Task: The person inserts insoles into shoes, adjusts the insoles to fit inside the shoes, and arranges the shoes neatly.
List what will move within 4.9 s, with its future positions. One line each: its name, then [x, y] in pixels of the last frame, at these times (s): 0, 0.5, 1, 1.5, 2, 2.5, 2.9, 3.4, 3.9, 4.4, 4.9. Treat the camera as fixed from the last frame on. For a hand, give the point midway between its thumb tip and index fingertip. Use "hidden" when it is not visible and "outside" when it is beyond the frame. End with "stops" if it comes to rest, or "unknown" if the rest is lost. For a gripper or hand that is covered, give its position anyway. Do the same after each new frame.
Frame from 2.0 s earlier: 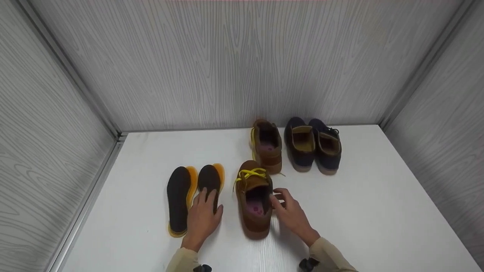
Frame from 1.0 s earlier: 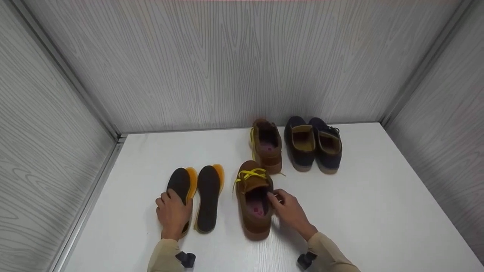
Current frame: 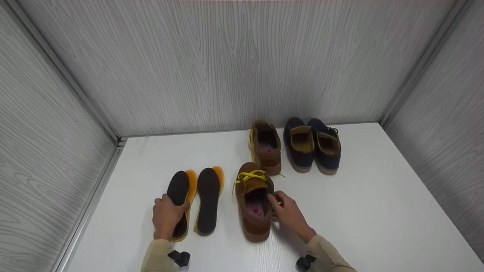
left hand: [174, 197] [193, 180] [246, 183] [249, 176] [246, 162] [245, 164] [245, 165] [218, 164] [178, 184] [176, 199] [173, 201]

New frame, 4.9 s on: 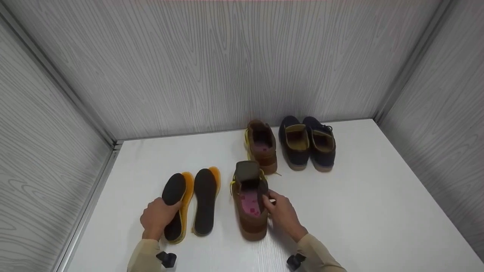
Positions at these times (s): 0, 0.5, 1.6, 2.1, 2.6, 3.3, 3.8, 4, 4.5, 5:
black insole: [174, 206] [189, 200] [246, 225] [253, 215] [258, 212] [258, 208] [258, 208] [253, 200] [251, 196] [251, 196]
left hand: [170, 203] [185, 194] [240, 214] [248, 202] [254, 194] [255, 186] [254, 190] [255, 193] [256, 204] [256, 203]

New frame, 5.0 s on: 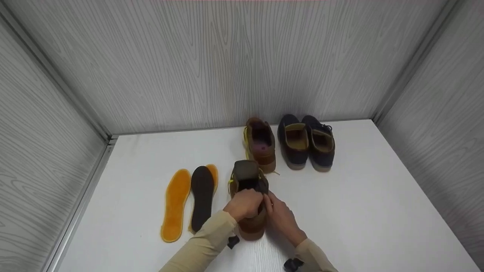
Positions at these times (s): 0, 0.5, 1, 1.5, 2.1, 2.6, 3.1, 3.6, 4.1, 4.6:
brown shoe with yellow laces: [249, 199] [251, 200] [251, 199] [250, 200] [250, 200] [249, 199] [248, 197] [242, 183] [231, 151] [231, 145]
black insole: [250, 195] [251, 203] [251, 203] [251, 203] [251, 203] [251, 203] [250, 203] [243, 189] [231, 154] [231, 145]
left hand: [254, 202] [251, 180] [237, 166] [239, 177] [244, 183] [235, 190] [242, 209] [238, 195] [226, 162] [224, 152]
right hand: [259, 190] [263, 176] [251, 164] [253, 176] [253, 180] [260, 187] [253, 210] [247, 195] [233, 162] [232, 153]

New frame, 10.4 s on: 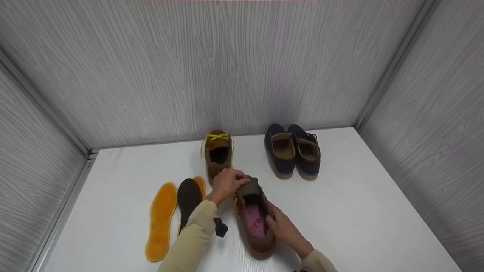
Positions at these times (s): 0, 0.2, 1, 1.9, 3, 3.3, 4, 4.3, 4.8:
black insole: [188, 209] [188, 209] [188, 209] [189, 214] [211, 231] [232, 252] [244, 240] [247, 231] [250, 223]
left hand: [247, 176] [247, 176] [211, 186] [188, 210] [210, 222] [229, 245] [242, 232] [248, 217] [254, 209]
right hand: [264, 203] [264, 204] [260, 203] [258, 206] [258, 210] stops

